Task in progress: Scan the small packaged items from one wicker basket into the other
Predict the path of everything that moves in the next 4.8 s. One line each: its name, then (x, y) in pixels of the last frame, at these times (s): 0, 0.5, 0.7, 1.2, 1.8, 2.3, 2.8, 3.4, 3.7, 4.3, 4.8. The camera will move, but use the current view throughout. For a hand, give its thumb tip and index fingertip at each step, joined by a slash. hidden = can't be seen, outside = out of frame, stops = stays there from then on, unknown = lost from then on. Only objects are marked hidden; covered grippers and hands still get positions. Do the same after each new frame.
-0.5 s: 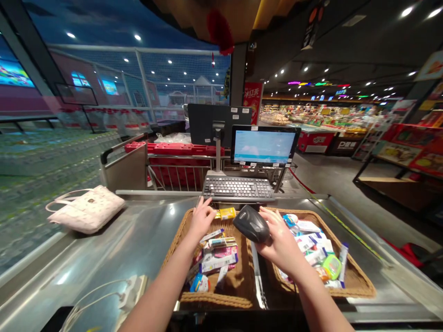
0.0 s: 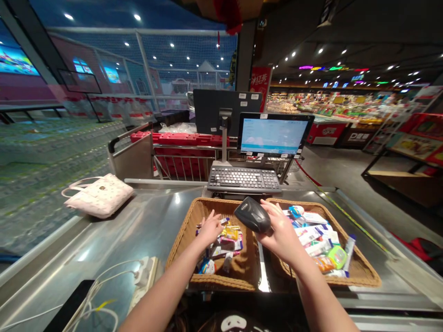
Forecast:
black handheld barcode scanner: (253, 215) (254, 216) (262, 217) (349, 219) (383, 225) (383, 224) (386, 225) (388, 227) (388, 228) (373, 215) (330, 192)
small yellow packet: (229, 232) hidden hidden hidden (228, 262) stops
orange candy tube: (323, 264) (323, 264) (323, 264) (323, 264) (323, 264) (323, 264) (327, 258) (330, 258) (330, 258) (314, 220) (275, 177)
left hand: (221, 228)/(221, 234) (227, 259)/(229, 260) (230, 251)/(229, 251) (272, 239)/(272, 232) (314, 253)/(316, 244) (318, 271)/(317, 259) (325, 252)/(320, 255) (322, 259)/(326, 253) (318, 260)/(318, 250) (305, 228)/(303, 218) (262, 184)/(263, 177)
right hand: (260, 232)/(251, 219) (260, 232)/(253, 220) (268, 235)/(261, 218) (342, 234)/(344, 217) (377, 240)/(377, 222) (378, 239)/(376, 223) (381, 240)/(379, 225) (381, 239)/(378, 228) (381, 241)/(380, 231) (368, 229)/(366, 217) (331, 206)/(326, 190)

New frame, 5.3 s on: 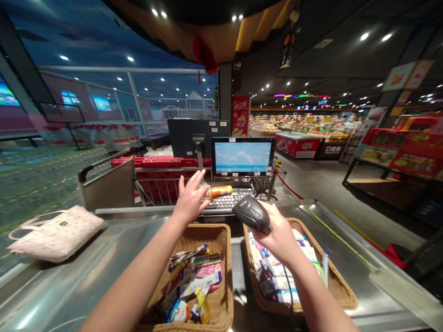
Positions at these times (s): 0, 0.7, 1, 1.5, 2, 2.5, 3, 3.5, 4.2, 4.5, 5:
black handheld barcode scanner: (252, 214) (241, 218) (238, 220) (228, 232) (220, 242) (225, 243) (261, 238) (330, 239) (339, 235) (338, 234) (325, 222)
orange candy tube: (220, 192) (214, 195) (210, 198) (199, 224) (201, 267) (210, 289) (217, 289) stops
white and purple stick packet: hidden hidden hidden hidden hidden hidden hidden (292, 250) (290, 248) (292, 249) (273, 232)
left hand: (209, 199)/(210, 191) (202, 200)/(204, 193) (200, 206)/(200, 199) (191, 232)/(190, 225) (192, 275)/(193, 264) (207, 274)/(212, 271) (230, 259)/(233, 251) (285, 273)/(285, 267) (289, 290)/(284, 281) (285, 276)/(285, 272) (262, 239)/(260, 235)
right hand: (255, 228)/(248, 211) (246, 233)/(238, 219) (243, 237)/(237, 224) (234, 247)/(227, 238) (227, 259)/(218, 248) (231, 260)/(224, 250) (263, 254)/(261, 247) (324, 253)/(324, 250) (335, 247)/(335, 246) (334, 245)/(334, 245) (320, 236)/(320, 232)

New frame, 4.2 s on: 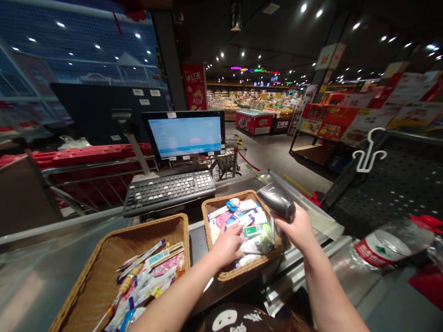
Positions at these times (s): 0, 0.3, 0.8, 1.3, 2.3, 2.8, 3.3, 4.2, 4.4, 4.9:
black handheld barcode scanner: (277, 201) (276, 201) (265, 194) (220, 196) (190, 208) (187, 213) (176, 226) (170, 234) (188, 228) (245, 211)
white and purple stick packet: (244, 220) (245, 222) (225, 212) (182, 182) (151, 178) (144, 188) (143, 226) (152, 278) (154, 276) hidden
left hand: (244, 257)/(240, 251) (239, 248)/(239, 244) (214, 223)/(212, 219) (163, 195)/(162, 193) (128, 189)/(128, 187) (125, 203)/(125, 201) (128, 241)/(128, 239) (140, 276)/(139, 269) (139, 270)/(140, 261) (194, 244)/(196, 235)
right hand: (274, 213)/(274, 212) (272, 212)/(274, 211) (261, 207)/(262, 203) (221, 209)/(218, 196) (193, 223)/(185, 209) (190, 229)/(182, 214) (182, 242)/(171, 226) (176, 251)/(168, 240) (189, 245)/(188, 241) (242, 225)/(243, 221)

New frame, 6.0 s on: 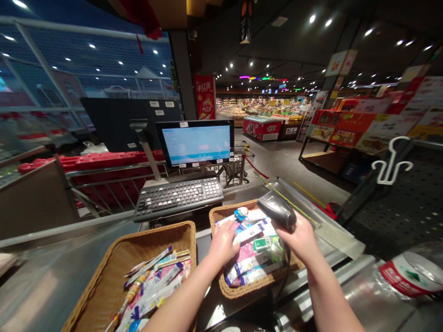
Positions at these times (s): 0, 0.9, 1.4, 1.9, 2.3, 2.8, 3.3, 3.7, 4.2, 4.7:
black handheld barcode scanner: (278, 209) (233, 197) (190, 207) (182, 214) (182, 219) (178, 228) (167, 237) (167, 237) (202, 223) (267, 206)
white and purple stick packet: (250, 232) (196, 206) (153, 199) (142, 202) (143, 203) (138, 227) (139, 264) (147, 276) (156, 269) (156, 269)
left hand: (237, 244)/(239, 237) (181, 216)/(183, 213) (139, 211)/(143, 206) (127, 216)/(132, 211) (127, 217)/(131, 214) (124, 242)/(126, 241) (122, 280)/(126, 273) (134, 288)/(130, 285) (158, 268)/(158, 266) (232, 253)/(232, 255)
right hand: (276, 224)/(274, 219) (234, 211)/(233, 203) (193, 223)/(189, 216) (185, 230)/(182, 223) (187, 235)/(182, 228) (183, 243)/(180, 239) (173, 252)/(171, 249) (171, 254)/(170, 251) (205, 241)/(204, 240) (264, 223)/(263, 219)

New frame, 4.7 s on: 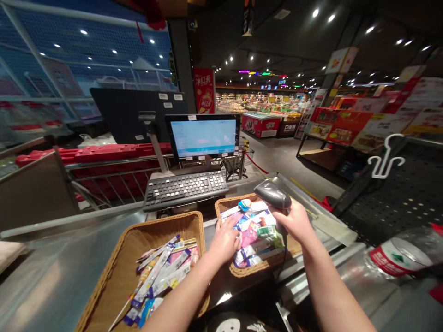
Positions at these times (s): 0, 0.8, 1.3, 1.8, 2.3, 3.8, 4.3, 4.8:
black handheld barcode scanner: (273, 195) (284, 194) (276, 195) (279, 196) (266, 192) (190, 202) (191, 206) (192, 211)
flat pink packet: (248, 238) (248, 238) (249, 238) (247, 231) (225, 203) (136, 202) (142, 214) (152, 241)
left hand: (239, 239)/(239, 240) (245, 225)/(246, 229) (242, 241)/(255, 239) (234, 233)/(244, 219) (215, 214)/(210, 197) (139, 213)/(129, 200) (144, 223)/(134, 212) (154, 249)/(146, 238)
right hand: (271, 210)/(270, 206) (283, 206)/(280, 202) (276, 207)/(274, 206) (279, 209)/(277, 207) (265, 205)/(263, 202) (196, 215)/(188, 209) (197, 220)/(190, 214) (197, 224)/(191, 219)

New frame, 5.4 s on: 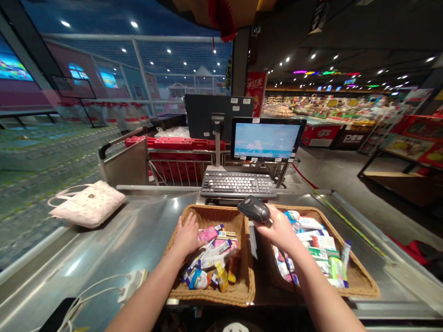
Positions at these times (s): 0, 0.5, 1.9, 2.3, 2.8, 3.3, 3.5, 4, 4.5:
black handheld barcode scanner: (254, 209) (305, 210) (352, 213) (341, 207) (308, 194) (284, 187) (278, 189) (260, 195) (255, 200)
white and purple stick packet: hidden (282, 217) (295, 209) (297, 205) (267, 188) (248, 184) (244, 184) (232, 183) (226, 183)
left hand: (205, 239)/(200, 229) (234, 226)/(231, 218) (290, 225)/(288, 226) (273, 209)/(273, 207) (245, 195)/(246, 192) (230, 191)/(232, 188) (226, 190)/(228, 187) (217, 190)/(219, 187) (212, 190)/(214, 188)
right hand: (258, 222)/(254, 215) (305, 225)/(303, 218) (351, 227)/(347, 223) (339, 221)/(335, 215) (308, 206)/(304, 197) (286, 201)/(282, 190) (280, 201)/(275, 192) (264, 208)/(258, 198) (261, 213)/(254, 204)

